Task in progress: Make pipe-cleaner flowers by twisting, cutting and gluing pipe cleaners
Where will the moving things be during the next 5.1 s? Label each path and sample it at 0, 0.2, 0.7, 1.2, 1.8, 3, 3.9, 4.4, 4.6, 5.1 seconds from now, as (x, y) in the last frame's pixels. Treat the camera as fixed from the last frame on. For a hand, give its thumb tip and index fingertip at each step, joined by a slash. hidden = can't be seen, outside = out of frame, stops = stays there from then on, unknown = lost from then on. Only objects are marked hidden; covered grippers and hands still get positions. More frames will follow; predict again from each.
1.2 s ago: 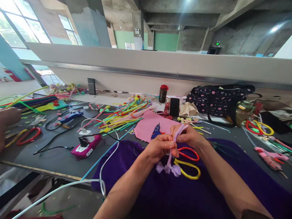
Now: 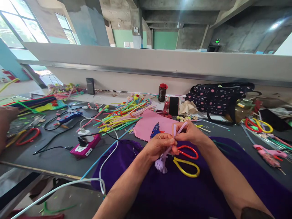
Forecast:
lilac pipe-cleaner flower sprig: (167, 151) (170, 145) (168, 153) (170, 148) (171, 154) (161, 151) (162, 151) (164, 146) (167, 148) (162, 148)
left hand: (174, 140)/(175, 144) (174, 137)/(174, 139) (176, 143)/(177, 146) (175, 138)/(173, 139) (178, 145)/(178, 148) (171, 135)/(172, 138) (172, 135)/(172, 135) (170, 133)/(169, 135) (173, 140)/(173, 142) (172, 136)/(170, 136)
right hand: (176, 139)/(176, 138) (174, 135)/(175, 135) (178, 140)/(174, 138) (174, 135)/(175, 135) (179, 142)/(176, 141) (174, 132)/(173, 131) (173, 132)/(175, 133) (173, 131)/(172, 130) (174, 137)/(171, 135) (174, 133)/(175, 134)

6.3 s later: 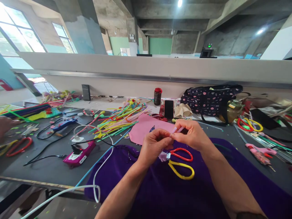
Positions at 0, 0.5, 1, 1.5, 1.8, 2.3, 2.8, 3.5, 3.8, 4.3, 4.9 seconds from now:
lilac pipe-cleaner flower sprig: (165, 151) (158, 153) (164, 156) (163, 157) (163, 169) (161, 161) (160, 162) (158, 158) (157, 158) (159, 165) (161, 155)
left hand: (173, 139)/(170, 137) (168, 139)/(168, 140) (173, 142)/(174, 143) (170, 140)/(170, 142) (172, 150)/(174, 152) (172, 143)/(170, 142) (171, 144)/(169, 147) (165, 137)/(163, 140) (164, 137)/(163, 139) (166, 146)/(167, 149) (169, 142)/(167, 141)
right hand: (173, 135)/(175, 136) (172, 138)/(172, 137) (174, 138)/(174, 138) (173, 140)/(171, 139) (176, 148)/(173, 146) (172, 140)/(171, 140) (175, 141)/(171, 141) (169, 139)/(163, 132) (167, 138)/(162, 133) (170, 143)/(167, 142) (169, 139)/(167, 138)

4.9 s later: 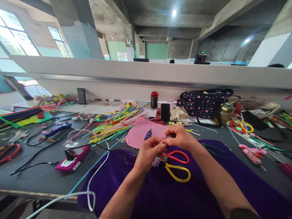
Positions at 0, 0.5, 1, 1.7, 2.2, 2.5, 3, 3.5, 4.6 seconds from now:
lilac pipe-cleaner flower sprig: (158, 158) (153, 162) (156, 164) (151, 173) (153, 164) (157, 163) (160, 174) (160, 162) (160, 163)
left hand: (165, 144)/(164, 144) (161, 142)/(162, 146) (164, 145)/(166, 147) (163, 149)/(164, 153) (167, 145)/(164, 143) (168, 141)/(167, 142) (171, 148)/(171, 152) (167, 140)/(167, 142) (168, 145)/(169, 149)
right hand: (165, 142)/(164, 141) (164, 143)/(161, 142) (167, 144)/(166, 144) (168, 148)/(165, 146) (167, 143)/(167, 142) (171, 140)/(168, 139) (174, 146)/(173, 146) (170, 140)/(168, 140) (170, 145)/(168, 143)

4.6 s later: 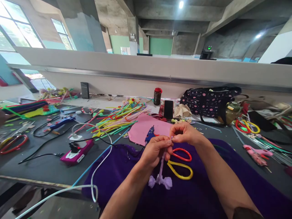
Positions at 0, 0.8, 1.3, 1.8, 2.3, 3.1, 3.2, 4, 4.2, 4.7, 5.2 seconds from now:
lilac pipe-cleaner flower sprig: (163, 160) (158, 164) (160, 164) (158, 161) (163, 164) (161, 172) (162, 175) (163, 162) (163, 162) (164, 170) (163, 162)
left hand: (172, 142)/(172, 146) (168, 141)/(170, 145) (173, 143)/(172, 140) (169, 140)/(169, 143) (173, 144)/(174, 145) (172, 153)/(175, 157) (174, 155)/(176, 160) (171, 142)/(168, 145) (172, 143)/(169, 147) (176, 158)/(179, 163) (171, 142)/(171, 147)
right hand: (173, 142)/(172, 140) (172, 140)/(169, 139) (170, 137)/(172, 137) (172, 141)/(169, 138) (172, 140)/(174, 141) (177, 152)/(172, 148) (178, 154)/(174, 151) (172, 140)/(167, 137) (172, 142)/(169, 140) (180, 157)/(176, 153) (172, 140)/(170, 139)

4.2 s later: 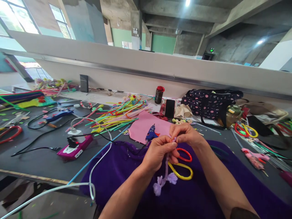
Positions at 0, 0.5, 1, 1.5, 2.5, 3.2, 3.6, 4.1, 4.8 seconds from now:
lilac pipe-cleaner flower sprig: (167, 162) (169, 171) (166, 162) (166, 164) (163, 159) (160, 159) (163, 159) (165, 152) (167, 148)
left hand: (176, 143)/(173, 147) (181, 159)/(183, 164) (175, 142)/(175, 147) (177, 146)/(178, 152) (173, 140)/(172, 145) (170, 138)/(170, 143) (170, 139)/(174, 145) (169, 137)/(172, 138) (170, 139)/(171, 142)
right hand: (177, 142)/(173, 140) (185, 158)/(181, 154) (176, 140)/(174, 139) (179, 143)/(175, 142) (172, 139)/(168, 136) (173, 139)/(170, 137) (173, 136)/(172, 137) (173, 124)/(169, 128) (174, 122)/(174, 126)

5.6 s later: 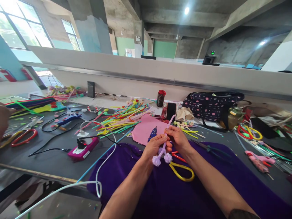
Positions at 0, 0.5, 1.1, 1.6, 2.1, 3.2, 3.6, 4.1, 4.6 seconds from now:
lilac pipe-cleaner flower sprig: (164, 145) (168, 147) (168, 149) (165, 148) (156, 134) (153, 129) (155, 128) (158, 130) (162, 133)
left hand: (168, 138)/(168, 140) (171, 141)/(171, 144) (171, 141)/(172, 144) (166, 137)/(169, 140) (161, 133)/(162, 129) (157, 130)/(159, 129) (160, 132)/(159, 130) (160, 132)/(159, 132) (165, 135)/(165, 133)
right hand: (165, 130)/(168, 134) (170, 126)/(171, 129) (173, 123)/(171, 128) (170, 134)/(167, 136) (164, 139)/(164, 142) (160, 143)/(161, 145) (160, 138)/(160, 141) (162, 134)/(162, 138) (164, 132)/(163, 131)

